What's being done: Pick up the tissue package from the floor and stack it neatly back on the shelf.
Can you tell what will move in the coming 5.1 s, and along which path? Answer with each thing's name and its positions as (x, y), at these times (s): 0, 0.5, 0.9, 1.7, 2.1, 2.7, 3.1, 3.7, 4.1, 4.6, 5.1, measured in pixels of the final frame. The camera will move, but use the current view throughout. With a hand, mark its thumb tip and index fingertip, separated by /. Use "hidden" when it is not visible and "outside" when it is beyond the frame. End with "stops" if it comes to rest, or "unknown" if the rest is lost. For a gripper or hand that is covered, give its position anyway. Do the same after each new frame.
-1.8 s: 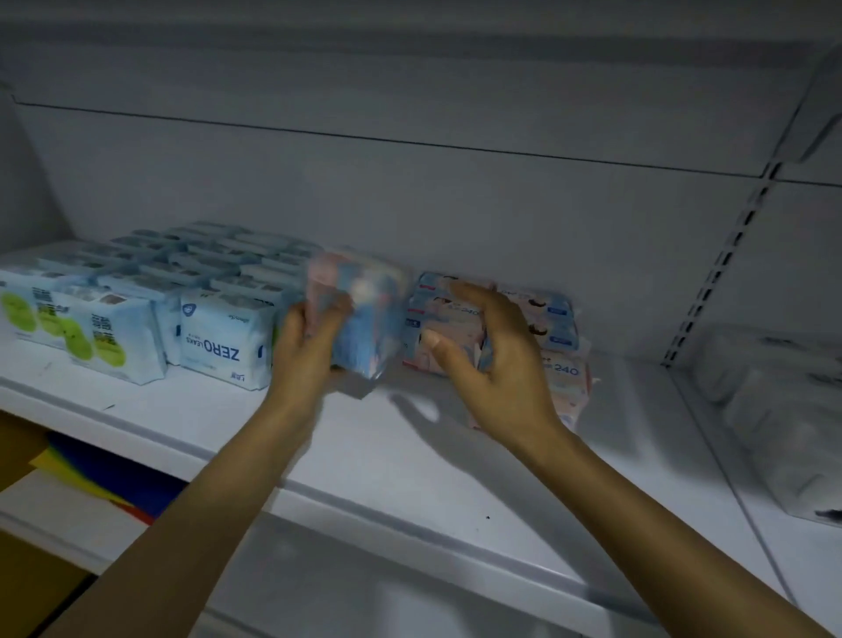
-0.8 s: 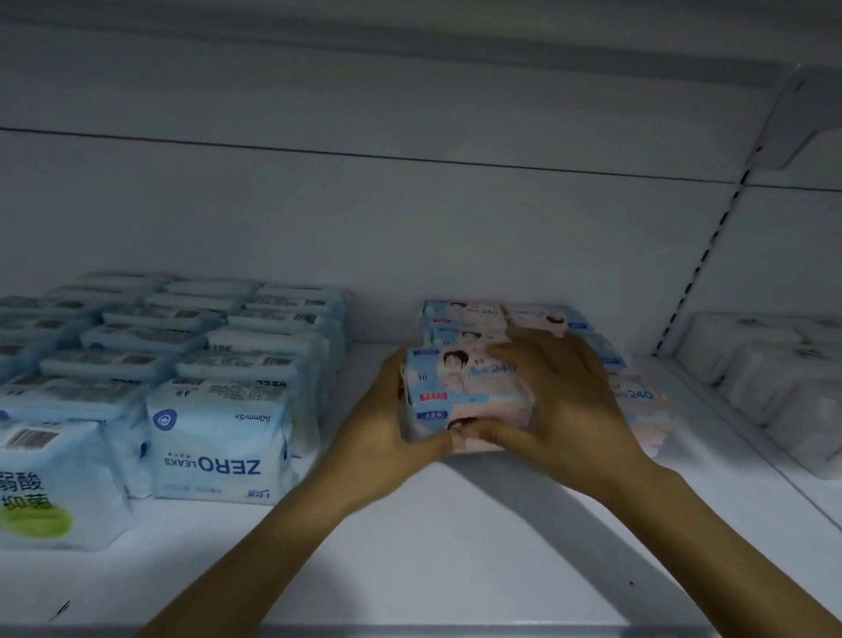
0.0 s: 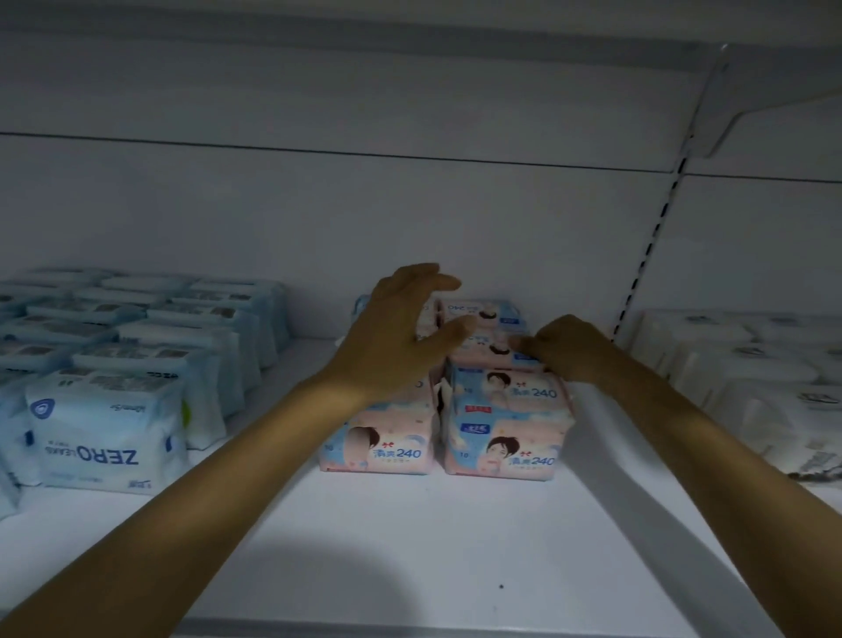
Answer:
pink and blue tissue pack: (493, 350) (552, 254) (558, 228) (503, 352) stops
pink and blue tissue pack: (479, 314) (479, 314) (479, 314) (480, 315) (501, 244) (526, 233) (509, 292) (480, 311) (469, 313) (454, 316) (437, 319)
left hand: (476, 319)/(468, 280) (569, 265)/(544, 203) (508, 213)/(518, 237) (503, 362)/(489, 347) (528, 282)/(470, 192) (542, 241)/(510, 241) (509, 351)/(453, 268) (496, 351)/(484, 330) (370, 299)/(377, 274) outside outside/(3, 353)
right hand: (507, 337)/(543, 367) (583, 178)/(586, 198) (539, 272)/(563, 215) (503, 318)/(504, 344) (506, 231)/(526, 231) (526, 269)/(553, 214) (531, 275)/(538, 278) (471, 322)/(468, 329) (366, 317)/(366, 297) (56, 371)/(67, 350) (84, 448)/(173, 414)

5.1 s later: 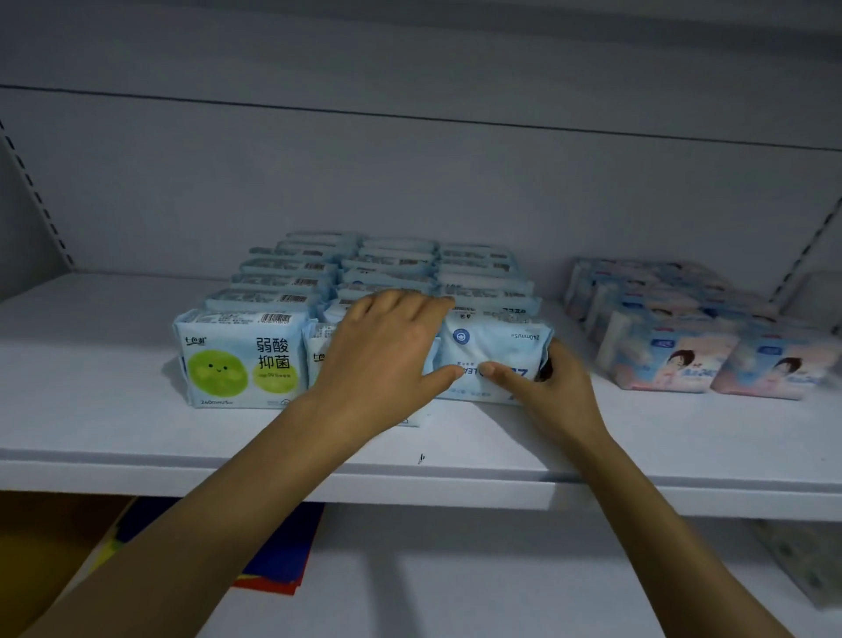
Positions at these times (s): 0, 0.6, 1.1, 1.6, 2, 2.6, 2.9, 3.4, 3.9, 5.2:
light blue tissue pack with green smiley: (492, 358) (574, 351) (563, 357) (499, 354) (490, 357) stops
light blue tissue pack with green smiley: (487, 285) (487, 285) (487, 285) (487, 285) (487, 285) (483, 284) (518, 226) (529, 258) (523, 260) (486, 284)
left hand: (467, 359)/(455, 285) (538, 340)/(570, 303) (540, 364)/(575, 298) (491, 355)/(486, 296) (476, 340)/(477, 303) (492, 335)/(478, 306) (493, 337)/(478, 304) (504, 309)/(476, 240) (509, 264)/(526, 209) (535, 337)/(493, 288)
right hand: (484, 363)/(514, 343) (537, 374)/(621, 287) (592, 327)/(567, 314) (511, 369)/(537, 366) (565, 300)/(557, 298) (534, 298)/(529, 291) (576, 236)/(575, 241) (567, 273)/(546, 269) (539, 236)/(538, 234) (492, 251)/(503, 265)

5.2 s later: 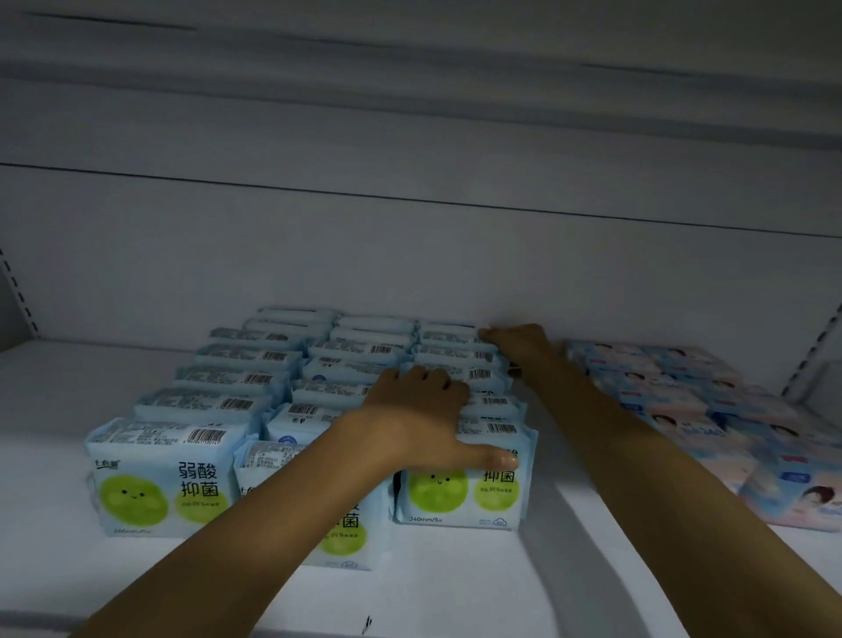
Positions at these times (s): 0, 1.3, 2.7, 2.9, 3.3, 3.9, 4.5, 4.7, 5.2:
light blue tissue pack with green smiley: (454, 332) (480, 306) (461, 331) stops
light blue tissue pack with green smiley: (347, 370) (347, 370) (359, 268) (348, 278) (359, 318) (356, 340) (344, 373) stops
light blue tissue pack with green smiley: (311, 421) (311, 421) (311, 421) (311, 421) (311, 421) (311, 430) (311, 438) (317, 397) (307, 306)
left hand: (513, 457)/(471, 384) (520, 371)/(485, 340) (258, 233)/(252, 211) (235, 247)/(284, 270) (318, 304)/(330, 299) (379, 417)/(363, 386) (261, 304)/(273, 278) (231, 293)/(248, 273) (288, 300)/(268, 278)
right hand: (476, 331)/(489, 345) (511, 296)/(510, 306) (404, 224)/(408, 243) (392, 239)/(388, 251) (377, 227)/(350, 228) (379, 351)/(384, 322) (329, 418)/(340, 412) (339, 335)/(345, 337) (349, 283)/(361, 256)

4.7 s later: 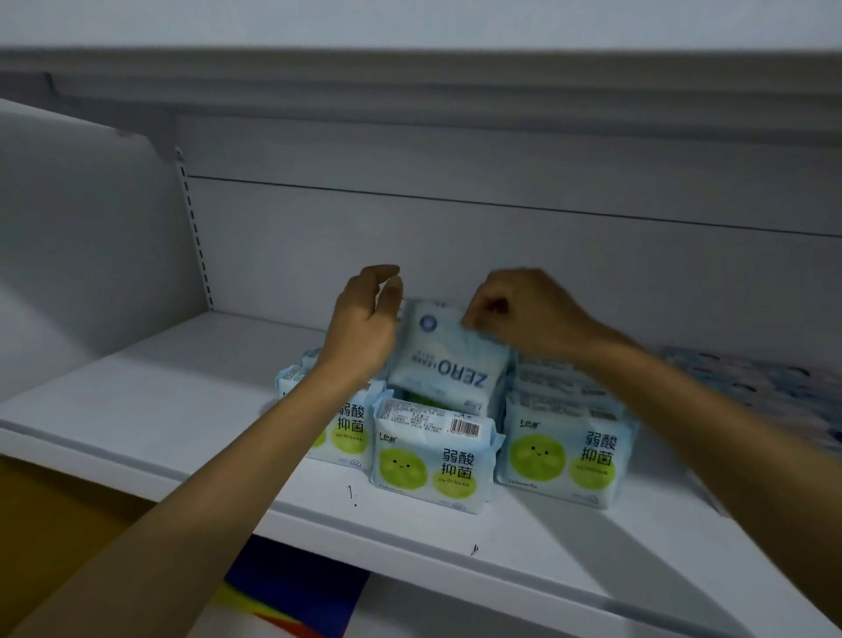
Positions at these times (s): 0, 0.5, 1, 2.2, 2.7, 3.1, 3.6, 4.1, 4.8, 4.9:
light blue tissue pack with green smiley: (450, 358) (455, 286) (463, 374) (447, 385) stops
light blue tissue pack with green smiley: hidden hidden hidden (464, 322) (479, 235) (480, 208) (473, 210) (475, 311) (478, 305) (479, 301)
left hand: (387, 275)/(395, 261) (431, 282)/(413, 264) (450, 446)/(486, 309) (477, 438)/(490, 358) (456, 276)/(439, 202) (491, 247)/(472, 214) (485, 228)/(467, 201) (469, 320)/(486, 292) (471, 312)/(475, 284) (460, 319)/(469, 278)
right hand: (463, 314)/(467, 317) (478, 271)/(489, 250) (469, 341)/(448, 324) (481, 329)/(488, 329) (506, 216)/(510, 222) (509, 218)/(506, 219) (503, 232)/(502, 242) (526, 270)/(529, 274) (493, 279)/(503, 300) (495, 273)/(506, 294)

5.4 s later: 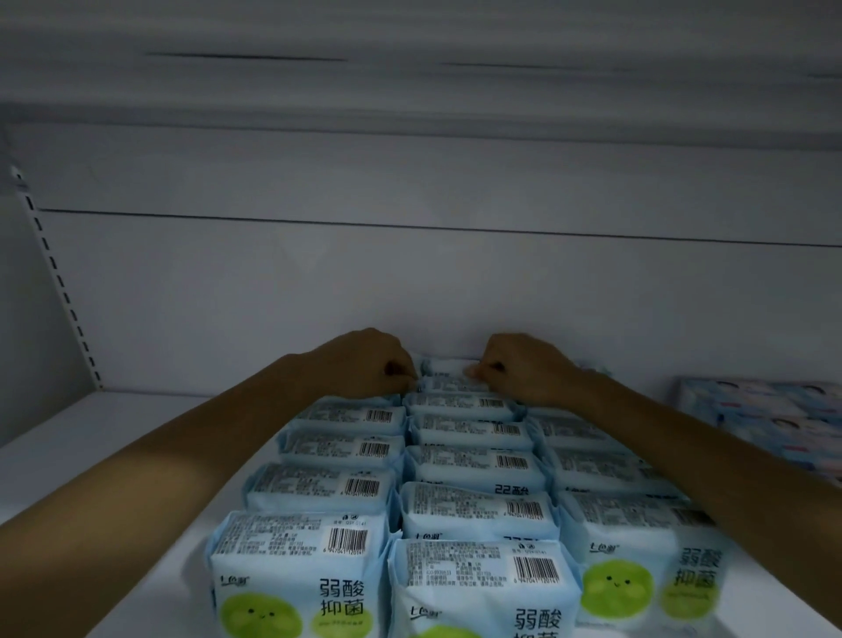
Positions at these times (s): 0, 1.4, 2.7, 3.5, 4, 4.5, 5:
light blue tissue pack with green smiley: (450, 367) (468, 299) hidden (473, 365) stops
light blue tissue pack with green smiley: hidden hidden (358, 377) (303, 307) (332, 347) (345, 360) (356, 381)
light blue tissue pack with green smiley: (377, 361) (377, 361) (377, 361) (377, 361) (381, 339) (385, 315) (390, 292)
left hand: (414, 380)/(418, 372) (471, 319)/(433, 266) (313, 334)/(324, 345) (300, 319)/(280, 265) (330, 341)/(318, 303) (335, 376)/(336, 340) (330, 354)/(320, 326)
right hand: (470, 356)/(487, 370) (492, 286)/(482, 265) (392, 380)/(397, 375) (392, 310)/(385, 325) (407, 333)/(403, 337) (410, 333)/(403, 342) (412, 294)/(396, 301)

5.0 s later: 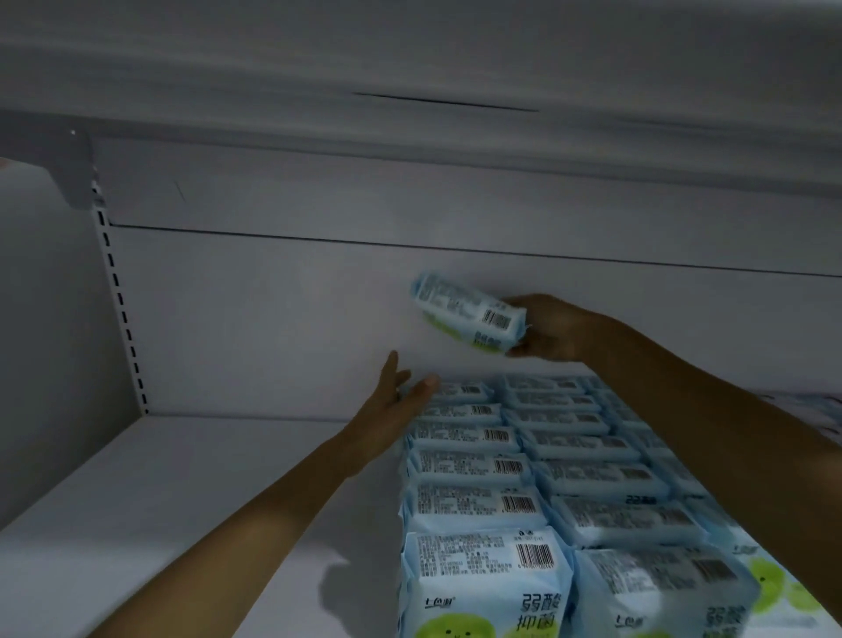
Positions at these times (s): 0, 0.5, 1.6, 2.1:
light blue tissue pack with green smiley: (468, 313) (457, 380) stops
left hand: (429, 374)/(400, 347) (432, 354)/(419, 346) (414, 371)/(455, 393) (361, 437)/(409, 436)
right hand: (496, 315)/(482, 323) (445, 325)/(464, 331) (540, 358)/(536, 356) (659, 462)/(635, 464)

